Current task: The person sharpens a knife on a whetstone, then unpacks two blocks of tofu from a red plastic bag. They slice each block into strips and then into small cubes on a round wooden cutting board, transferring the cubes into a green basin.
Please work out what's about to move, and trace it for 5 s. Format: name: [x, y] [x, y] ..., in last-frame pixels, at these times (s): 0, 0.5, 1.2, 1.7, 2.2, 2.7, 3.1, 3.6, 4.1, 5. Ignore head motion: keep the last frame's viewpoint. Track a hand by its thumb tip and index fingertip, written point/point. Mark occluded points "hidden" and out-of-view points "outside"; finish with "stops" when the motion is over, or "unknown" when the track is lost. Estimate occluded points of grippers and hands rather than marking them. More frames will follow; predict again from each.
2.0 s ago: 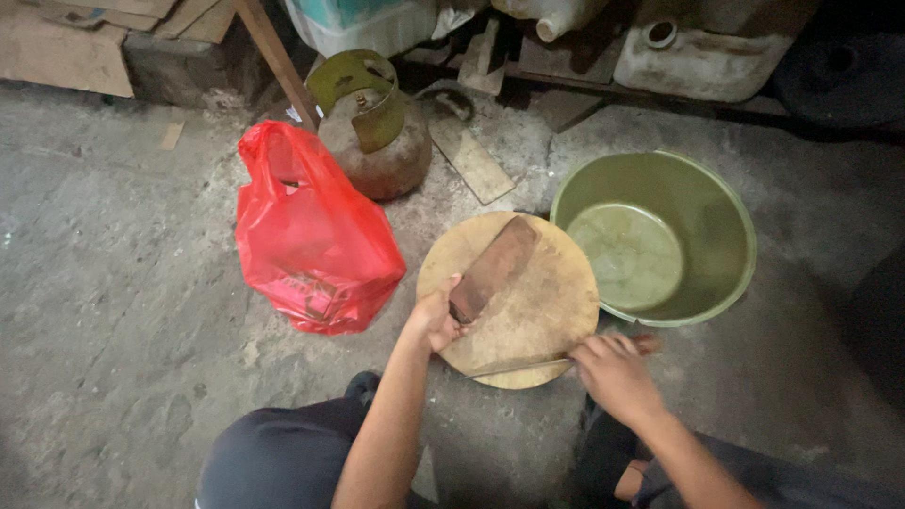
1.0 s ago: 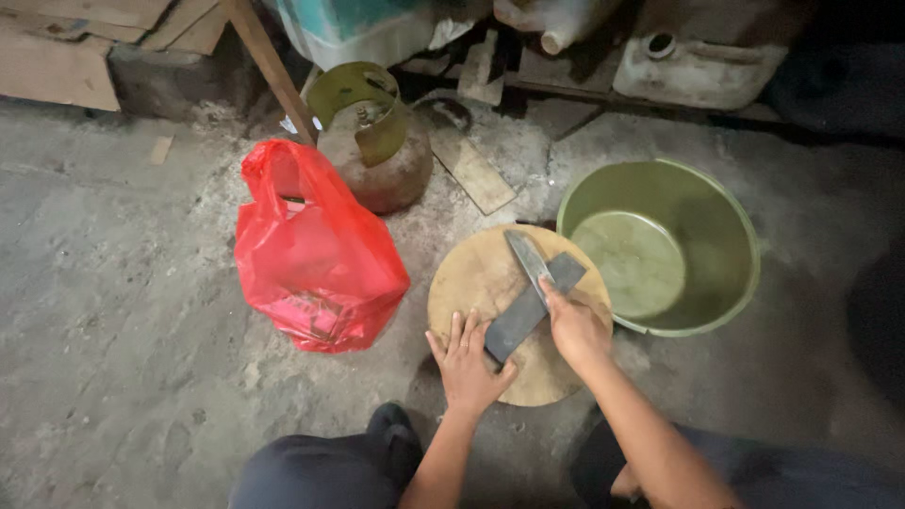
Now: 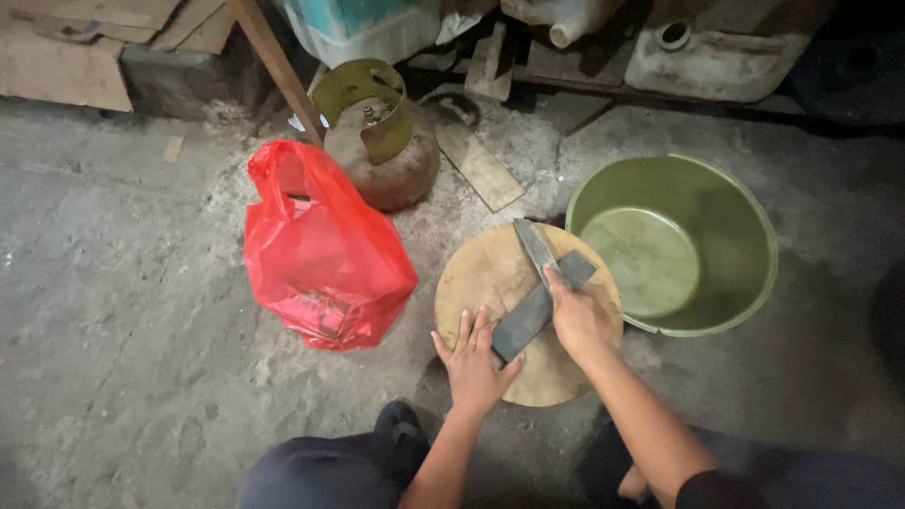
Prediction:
wooden-handled knife: [549, 271] [550, 270] [561, 318] [545, 291] [543, 268] [537, 260] [537, 271] [538, 272] [650, 259] [573, 328]
gray rectangular whetstone: [542, 305] [540, 307] [529, 284] [532, 291] [527, 286] [529, 288] [527, 280] [529, 287] stops
round wooden cutting board: [527, 314] [527, 314] [519, 289] stops
left hand: [521, 359]/[490, 320] [521, 359]/[493, 321] [484, 341]/[464, 330] [497, 331]/[477, 293] [497, 327]/[472, 294] [497, 323]/[472, 293] [496, 320]/[470, 290] [500, 328]/[476, 297] [510, 324]/[475, 299] [503, 342]/[476, 311]
right hand: [559, 300]/[551, 279] [561, 289]/[550, 267] [565, 320]/[560, 298] [554, 310]/[542, 286] [553, 295]/[544, 268] [547, 285]/[539, 263] [551, 297]/[540, 270] [554, 300]/[540, 270] [654, 268]/[648, 241] [579, 353]/[568, 321]

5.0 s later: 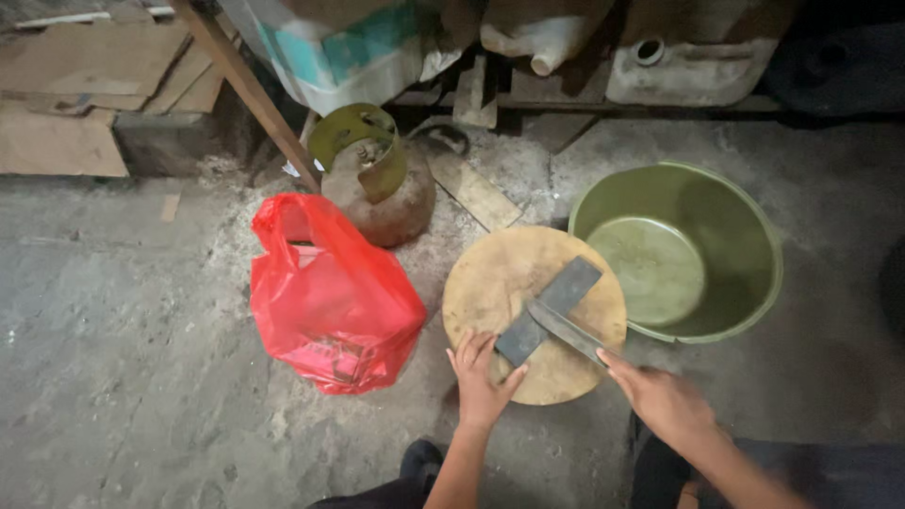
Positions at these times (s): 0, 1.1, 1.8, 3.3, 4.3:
wooden-handled knife: [594, 349] [529, 331] [547, 362] [548, 370] [551, 320]
right hand: [602, 375]/[587, 342] [547, 355]/[537, 329] [540, 352]/[529, 327] [526, 363]/[520, 342] [569, 341]/[561, 326]

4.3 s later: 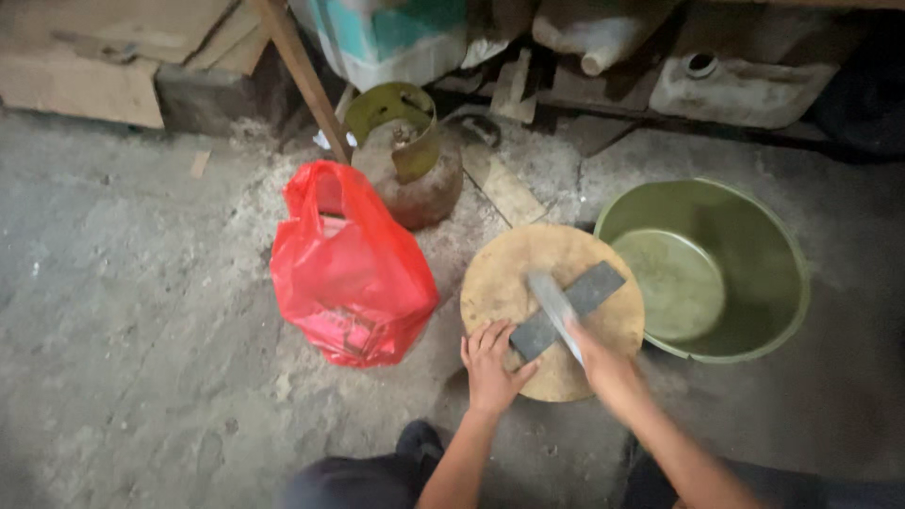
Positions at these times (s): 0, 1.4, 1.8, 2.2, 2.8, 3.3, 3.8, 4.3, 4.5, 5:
wooden-handled knife: [568, 325] [570, 284] [580, 282] [585, 291] [578, 277] [709, 272] [532, 329] [563, 347] [522, 330] [514, 327]
right hand: [585, 348]/[577, 332] [580, 313]/[573, 277] [585, 315]/[579, 279] [596, 329]/[585, 290] [590, 307]/[579, 277] [700, 297]/[728, 270] [549, 357]/[541, 336] [576, 376]/[569, 351] [540, 350]/[530, 330] [530, 352]/[524, 336]

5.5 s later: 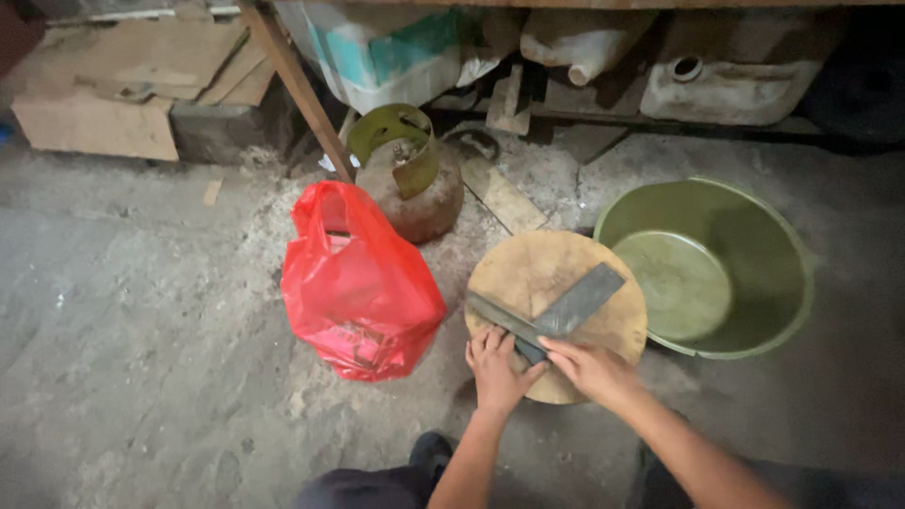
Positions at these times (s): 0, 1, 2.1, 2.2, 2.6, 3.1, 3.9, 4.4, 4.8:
wooden-handled knife: [533, 338] [560, 356] [640, 306] [604, 320] [574, 344] [588, 363] [569, 299] [564, 285] [663, 325]
right hand: [553, 363]/[546, 344] [583, 387]/[575, 370] [654, 341]/[627, 311] [618, 344]/[601, 317] [590, 355]/[576, 323] [611, 390]/[601, 357] [585, 322]/[579, 300] [577, 309]/[577, 279] [640, 340]/[657, 298]

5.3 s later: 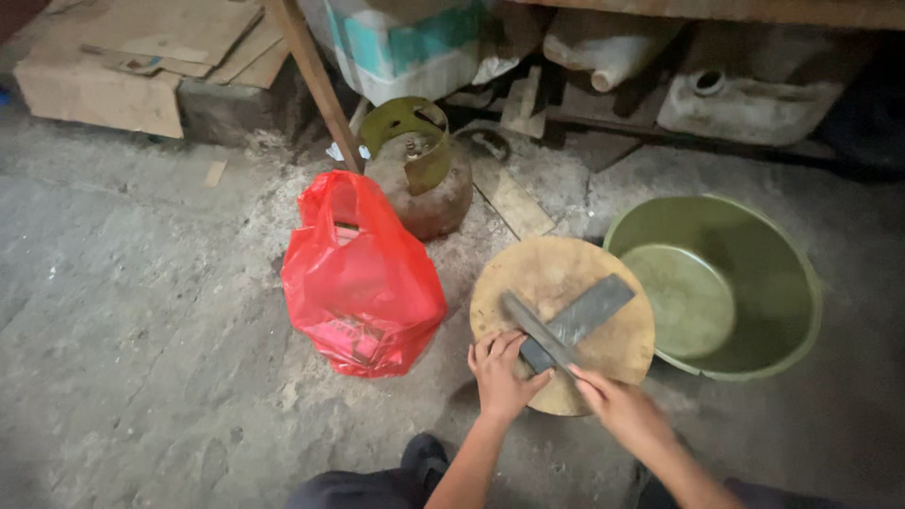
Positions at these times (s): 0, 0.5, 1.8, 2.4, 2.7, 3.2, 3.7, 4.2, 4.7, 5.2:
wooden-handled knife: [560, 355] [595, 354] [536, 331] [539, 329] [604, 359] [598, 382] [583, 371] [728, 318] [757, 308] [734, 319]
gray rectangular whetstone: [575, 324] [577, 322] [573, 326] [576, 319] [576, 321] [577, 321] [577, 322] [581, 315] [395, 131] [422, 115]
left hand: [550, 373]/[527, 337] [553, 373]/[531, 338] [548, 373]/[524, 339] [548, 372]/[524, 336] [551, 372]/[524, 332] [549, 375]/[526, 337] [551, 377]/[528, 338] [565, 353]/[538, 309] [410, 159]/[376, 157] [421, 181]/[396, 147]
right hand: [581, 387]/[575, 367] [609, 382]/[602, 361] [553, 354]/[546, 338] [559, 354]/[551, 336] [624, 383]/[609, 370] [616, 403]/[602, 369] [597, 391]/[585, 359] [753, 337]/[744, 315] [737, 326]/[733, 319] [700, 346]/[703, 330]

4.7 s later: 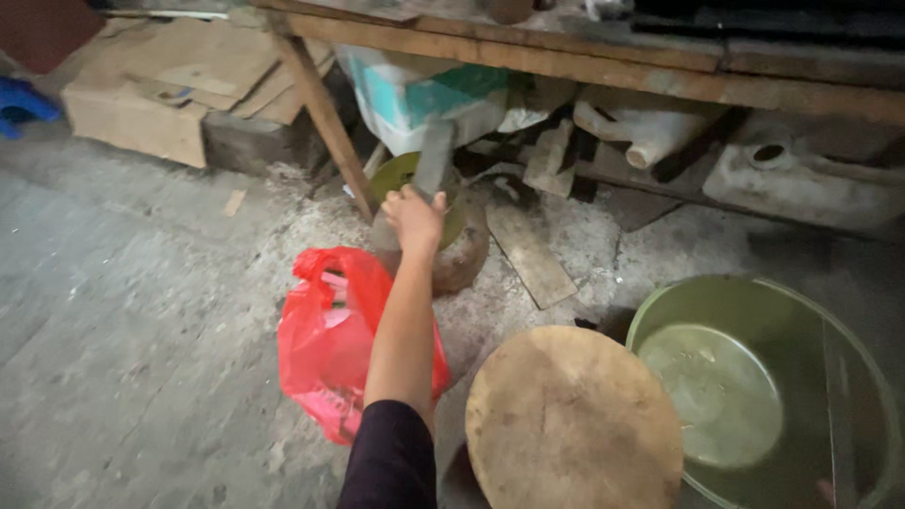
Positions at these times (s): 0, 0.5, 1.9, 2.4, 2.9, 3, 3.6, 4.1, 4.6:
wooden-handled knife: [840, 452] [806, 460] [772, 462] [746, 476] outside outside outside outside outside
gray rectangular whetstone: [430, 167] [459, 162] stops
red plastic bag: [346, 342] [346, 342] [376, 360] [364, 406] stops
green plastic basin: [761, 403] [761, 403] [761, 403] [761, 403] [761, 403] [776, 409] outside outside [814, 480]
green and white wrapped tofu (tempe) block: hidden hidden [386, 376] [296, 362] [339, 447] [412, 485] [428, 422] [447, 409] [533, 477]
left hand: [444, 196]/[408, 189] [448, 231]/[426, 191] [387, 406]/[403, 392] [283, 350]/[243, 353] [271, 423]/[301, 359] [349, 437]/[375, 382] [377, 381]/[404, 357] [389, 398]/[420, 362] [501, 438]/[526, 422]
right hand: [808, 470]/[803, 454] [754, 483]/[760, 458] [755, 478]/[745, 478] [743, 476]/[749, 489] outside outside outside outside outside

